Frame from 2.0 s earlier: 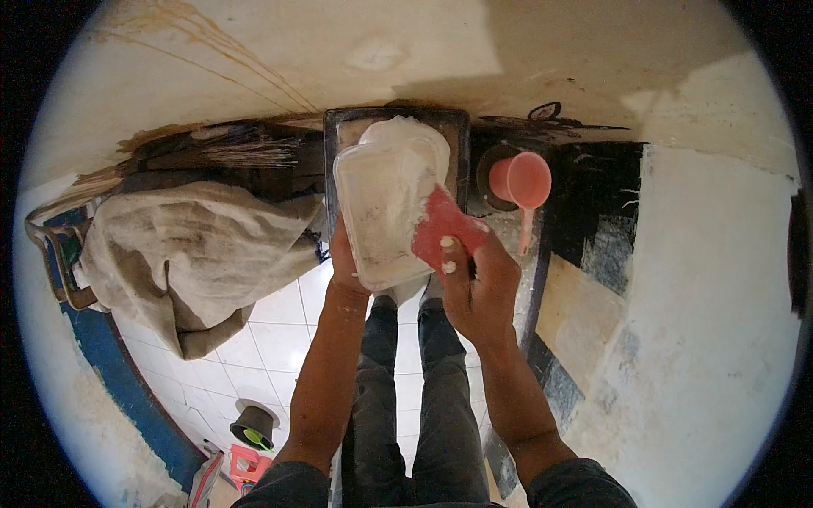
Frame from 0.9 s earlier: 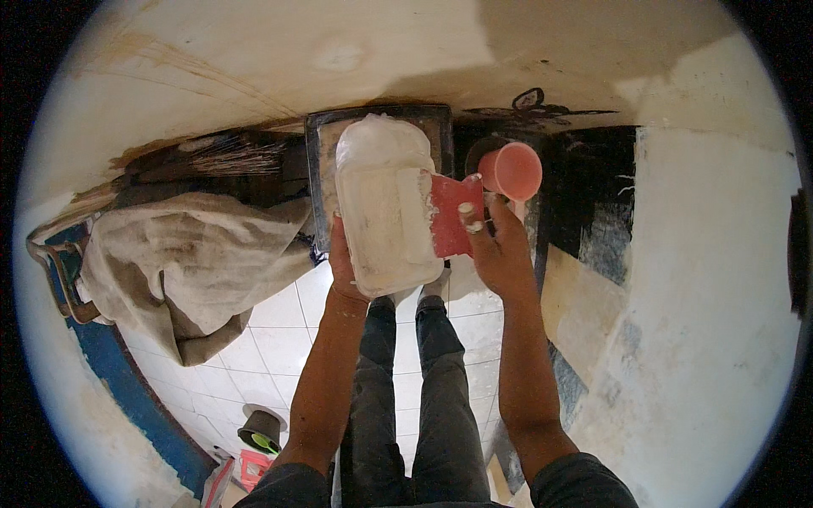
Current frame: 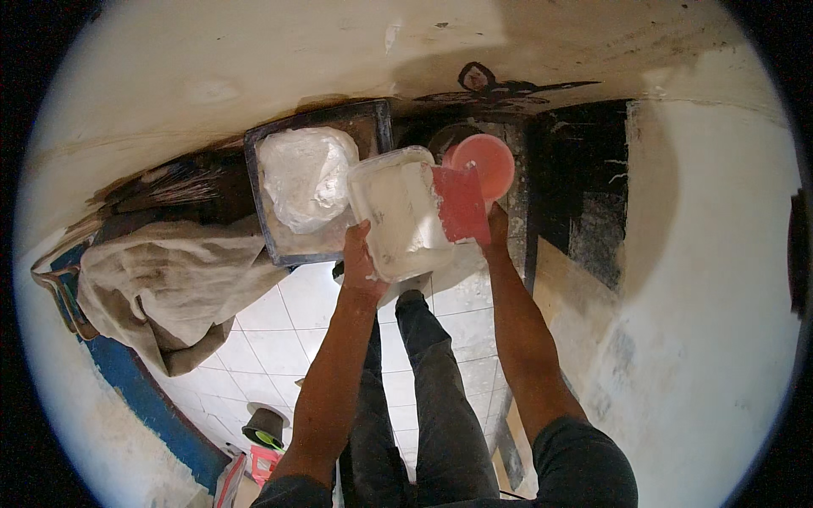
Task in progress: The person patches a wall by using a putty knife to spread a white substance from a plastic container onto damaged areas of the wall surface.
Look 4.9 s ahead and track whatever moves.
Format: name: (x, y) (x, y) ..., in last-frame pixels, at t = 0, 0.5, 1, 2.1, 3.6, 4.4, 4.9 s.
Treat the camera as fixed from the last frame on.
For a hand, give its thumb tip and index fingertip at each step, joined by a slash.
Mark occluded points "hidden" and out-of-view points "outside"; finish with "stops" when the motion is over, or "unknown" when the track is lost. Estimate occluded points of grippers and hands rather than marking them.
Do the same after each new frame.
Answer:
clear plastic container of white putty: (398, 215) (425, 183) (449, 193) (450, 196) (410, 185) (422, 178) (420, 180)
red putty knife: (459, 204) (462, 151) (486, 164) (487, 166) (437, 147) (453, 142) (444, 141)
pink plastic water dipper: (486, 166) (518, 233) (527, 239) (522, 241) (500, 169) (524, 210) (519, 216)
left hand: (363, 223)/(389, 203) (406, 200)/(405, 183) (438, 215)/(434, 197) (441, 217)/(439, 202) (397, 208)/(394, 193) (409, 203)/(408, 186) (405, 206)/(404, 189)
right hand: (469, 209)/(476, 200) (490, 283)/(497, 274) (493, 286)/(500, 288) (489, 290)/(500, 291) (483, 223)/(490, 213) (495, 272)/(500, 264) (492, 276)/(499, 271)

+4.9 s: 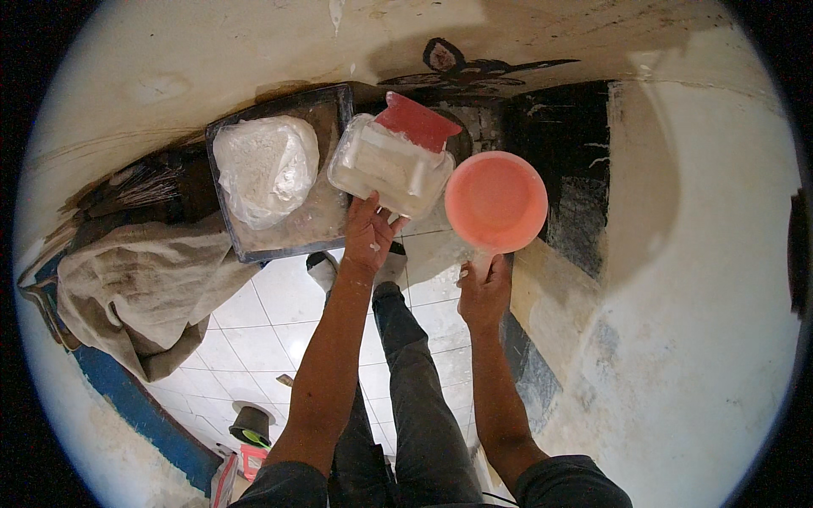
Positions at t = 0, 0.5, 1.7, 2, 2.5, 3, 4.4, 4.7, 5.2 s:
clear plastic container of white putty: (390, 166) (392, 164) (395, 165) (397, 164) (388, 170) (376, 207) (604, 453) (621, 484) (628, 491)
red putty knife: (415, 124) (424, 124) (427, 124) (428, 124) (413, 129) (414, 171) (648, 483) (650, 507) (665, 496)
pink plastic water dipper: (495, 203) (503, 204) (488, 206) (495, 203) (467, 157) (447, 153) (474, 170) stops
left hand: (374, 193)/(374, 176) (378, 190)/(377, 174) (385, 190)/(384, 176) (386, 189)/(383, 175) (372, 195)/(373, 180) (351, 227)/(356, 210) (591, 479)/(586, 438) (609, 505)/(611, 474) (625, 506)/(625, 481)
right hand: (468, 266)/(475, 261) (470, 266)/(477, 260) (460, 266)/(476, 264) (464, 265)/(476, 261) (441, 204)/(451, 198) (437, 214)/(450, 203) (631, 499)/(629, 493) outside outside/(649, 498)

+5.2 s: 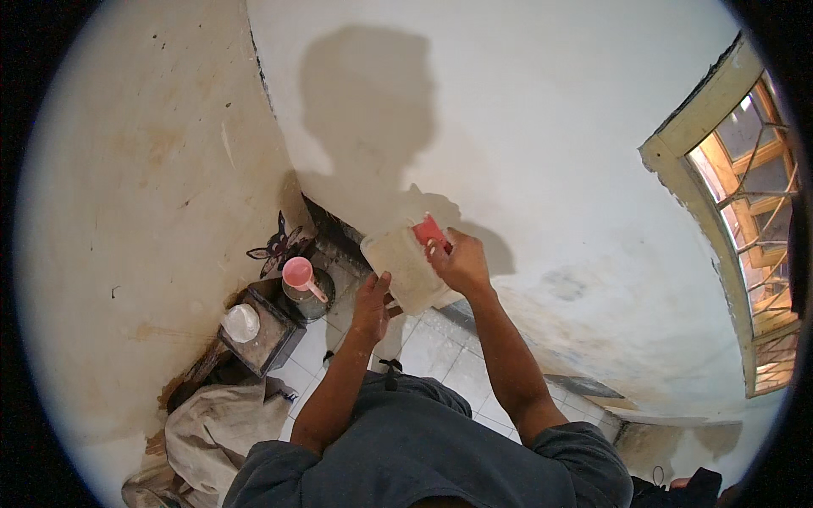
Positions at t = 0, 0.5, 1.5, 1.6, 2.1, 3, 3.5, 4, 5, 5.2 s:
clear plastic container of white putty: (405, 268) (392, 253) (361, 245) (361, 244) (363, 242) (379, 240) (386, 235) (390, 234) (394, 240) (398, 242)
red putty knife: (428, 234) (411, 232) (367, 223) (357, 227) (365, 223) (383, 219) (388, 212) (401, 207) (411, 211) (429, 211)
left hand: (387, 272)/(393, 269) (371, 256)/(382, 256) (348, 246)/(360, 247) (348, 246)/(360, 247) (351, 246)/(362, 247) (365, 243)/(378, 243) (372, 241)/(383, 239) stops
right hand: (429, 247)/(439, 249) (415, 238)/(422, 244) (361, 239)/(372, 243) (361, 238)/(373, 243) (367, 237)/(379, 241) (390, 229)/(403, 234) (393, 225)/(406, 229) (400, 220)/(414, 225) (415, 219)/(425, 225) (421, 221)/(432, 227)

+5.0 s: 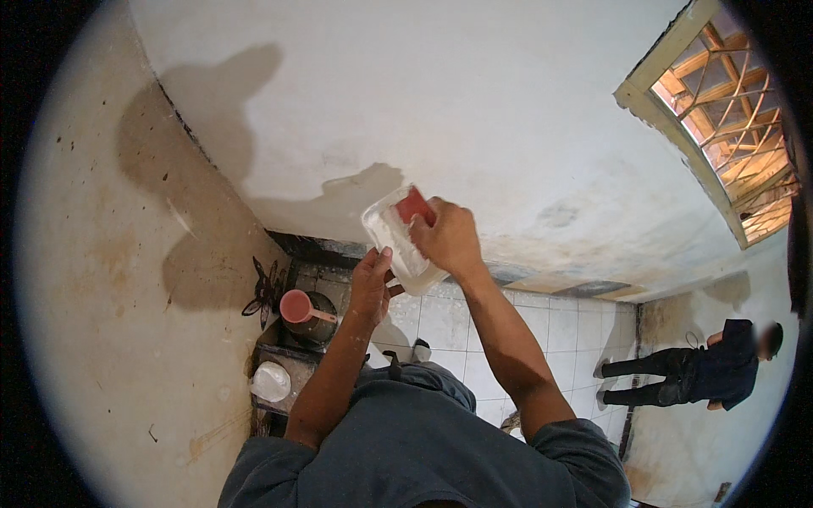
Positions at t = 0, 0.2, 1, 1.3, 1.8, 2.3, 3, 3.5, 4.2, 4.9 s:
clear plastic container of white putty: (403, 240) (407, 241) (405, 242) (407, 242) (406, 240) (402, 239) (410, 241) (414, 244) (421, 242) (417, 250)
red putty knife: (413, 208) (431, 201) (429, 206) (430, 203) (418, 205) (405, 217) (428, 204) (432, 204) (438, 193) (407, 208)
right hand: (422, 214)/(431, 215) (429, 213)/(439, 215) (433, 220)/(444, 223) (434, 218)/(443, 221) (429, 217)/(434, 215) (417, 223)/(420, 221) (436, 207)/(445, 213) (439, 207)/(446, 214) (441, 200)/(449, 204) (418, 214)/(427, 216)

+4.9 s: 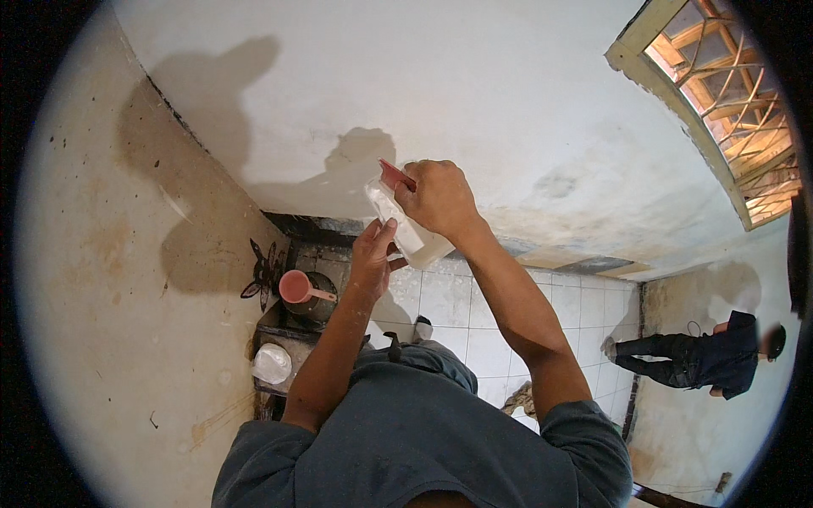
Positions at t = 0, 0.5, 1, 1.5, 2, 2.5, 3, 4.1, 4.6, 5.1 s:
red putty knife: (395, 177) (393, 180) (391, 184) (421, 175) (429, 174) (440, 175) (452, 184) (434, 189) (418, 193) (422, 189)
right hand: (406, 183)/(416, 184) (405, 185)/(415, 185) (402, 193)/(413, 189) (428, 185)/(436, 186) (437, 184)/(446, 182) (445, 186)/(456, 187) (457, 189)/(465, 196) (444, 197)/(452, 205) (427, 202)/(436, 203) (429, 198)/(437, 198)

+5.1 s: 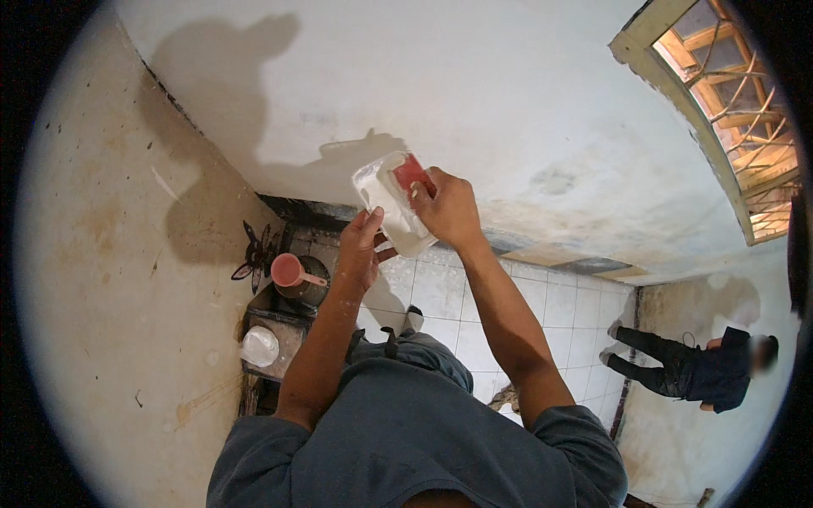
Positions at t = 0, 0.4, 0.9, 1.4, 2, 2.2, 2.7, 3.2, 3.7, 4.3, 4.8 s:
red putty knife: (410, 177) (395, 178) (388, 182) (396, 178) (398, 178) (387, 183) (426, 159) (398, 178) (411, 177) (430, 181) (429, 187)
left hand: (378, 209)/(385, 206) (379, 209)/(386, 207) (376, 211)/(384, 207) (376, 212)/(384, 207) (374, 211)/(383, 205) (375, 211)/(383, 204) (371, 211)/(381, 204) (375, 210)/(384, 204) (376, 209)/(385, 206) (366, 204)/(382, 196) (350, 206)/(384, 187)
right hand: (417, 187)/(426, 187) (403, 190)/(413, 189) (399, 193)/(411, 194) (402, 191)/(415, 193) (403, 190)/(417, 192) (396, 194)/(407, 193) (433, 169)/(443, 174) (407, 189)/(417, 187) (423, 183)/(431, 186) (439, 183)/(442, 191) (435, 190)/(443, 202)

